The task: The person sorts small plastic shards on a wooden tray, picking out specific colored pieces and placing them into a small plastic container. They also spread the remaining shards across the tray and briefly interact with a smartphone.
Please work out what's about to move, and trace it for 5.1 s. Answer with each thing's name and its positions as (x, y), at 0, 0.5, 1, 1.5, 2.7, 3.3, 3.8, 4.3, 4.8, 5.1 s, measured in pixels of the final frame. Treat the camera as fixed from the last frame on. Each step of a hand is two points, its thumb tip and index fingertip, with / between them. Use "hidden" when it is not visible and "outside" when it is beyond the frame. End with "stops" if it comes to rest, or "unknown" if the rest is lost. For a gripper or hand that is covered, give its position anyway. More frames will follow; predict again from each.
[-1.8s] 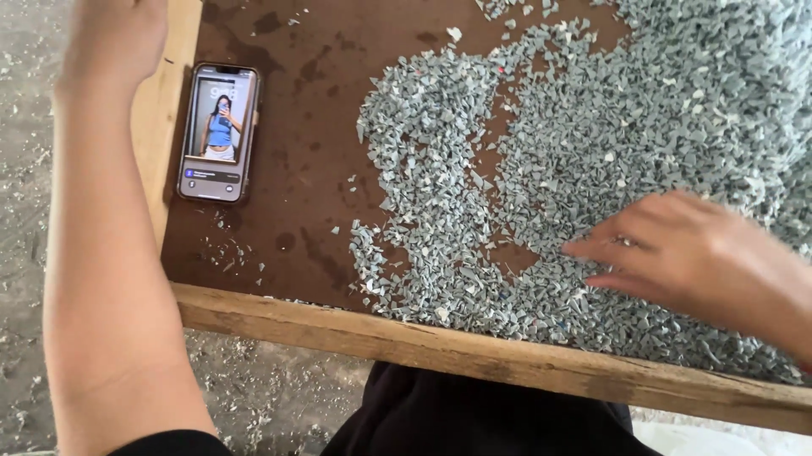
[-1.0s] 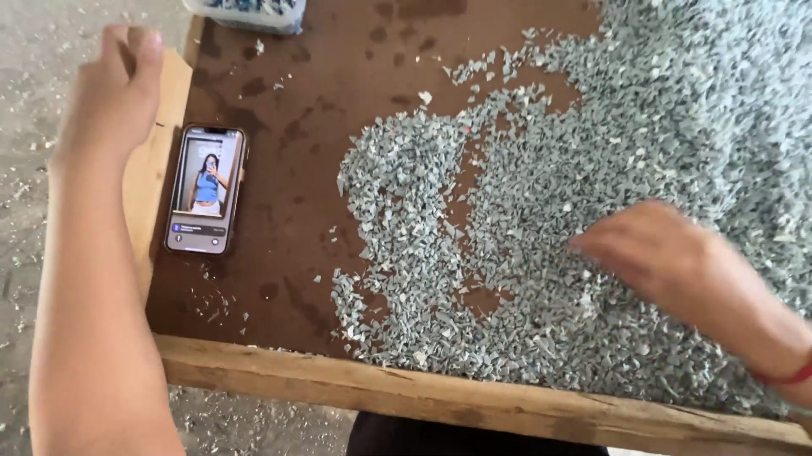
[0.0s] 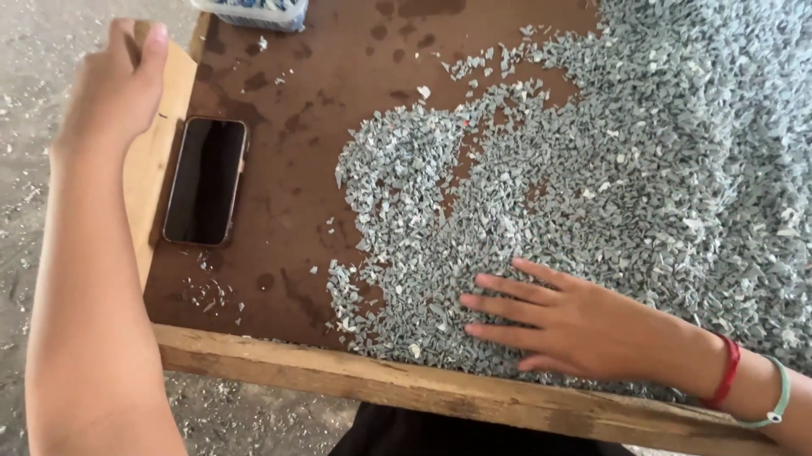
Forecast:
pile of grey plastic shards: (596, 209) (597, 214) (586, 206) (584, 206) (616, 209) (623, 215) (609, 215) (607, 206) stops
left hand: (160, 29)/(149, 44) (158, 31)/(153, 52) (157, 27)/(147, 45) (161, 28)/(145, 40) (162, 29)/(134, 29) (158, 27)/(141, 39) (162, 30)/(148, 45) stops
right hand: (516, 374)/(467, 324) (599, 224)/(605, 145) (516, 373)/(465, 302) (573, 254)/(564, 176) (557, 290)/(533, 203) (613, 223)/(583, 146) (699, 181)/(655, 105) (728, 155)/(742, 66) (649, 193)/(612, 158) (685, 186)/(641, 212)

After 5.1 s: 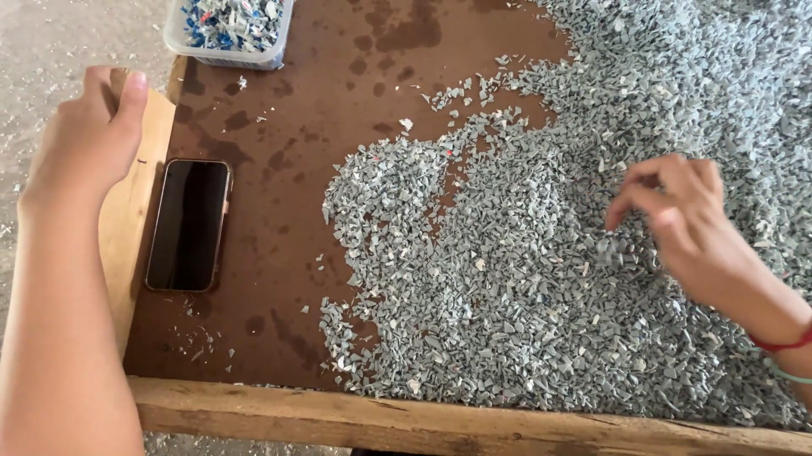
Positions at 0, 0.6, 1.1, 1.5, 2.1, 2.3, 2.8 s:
right hand: (665, 207)/(625, 232) (649, 221)/(604, 214) (613, 245)/(576, 236) (617, 291)/(580, 266) (638, 309)/(591, 293) (621, 323)/(571, 296) (664, 269)/(602, 257)

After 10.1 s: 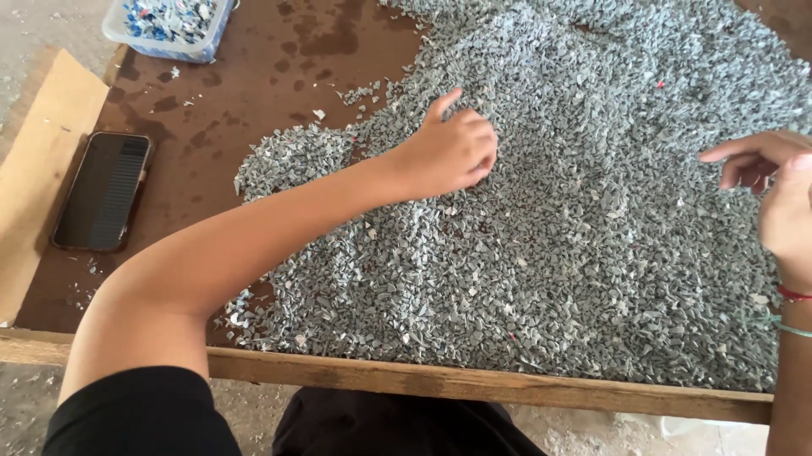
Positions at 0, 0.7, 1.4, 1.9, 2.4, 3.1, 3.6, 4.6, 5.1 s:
pile of grey plastic shards: (552, 196) (508, 183) (508, 183) (572, 189) (543, 181) (540, 172) (532, 170) (516, 181) (519, 171)
left hand: (492, 171)/(485, 171) (247, 12)/(256, 27) outside (352, 277)/(366, 264) (339, 256)/(354, 244) (330, 238)/(340, 225) (327, 234)/(344, 230) (324, 230)/(341, 234) (323, 239)/(342, 240)
right hand: (794, 159)/(708, 153) (733, 235)/(674, 182) unknown

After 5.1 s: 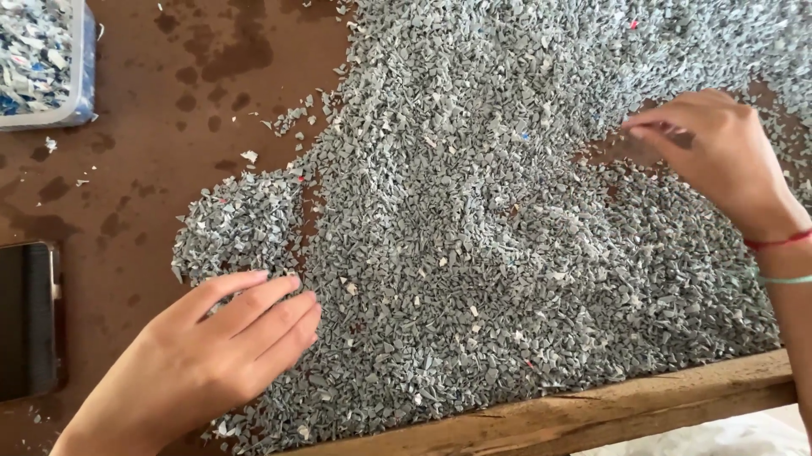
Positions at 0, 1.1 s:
right hand: (638, 132)/(634, 121) (614, 139)/(606, 126)

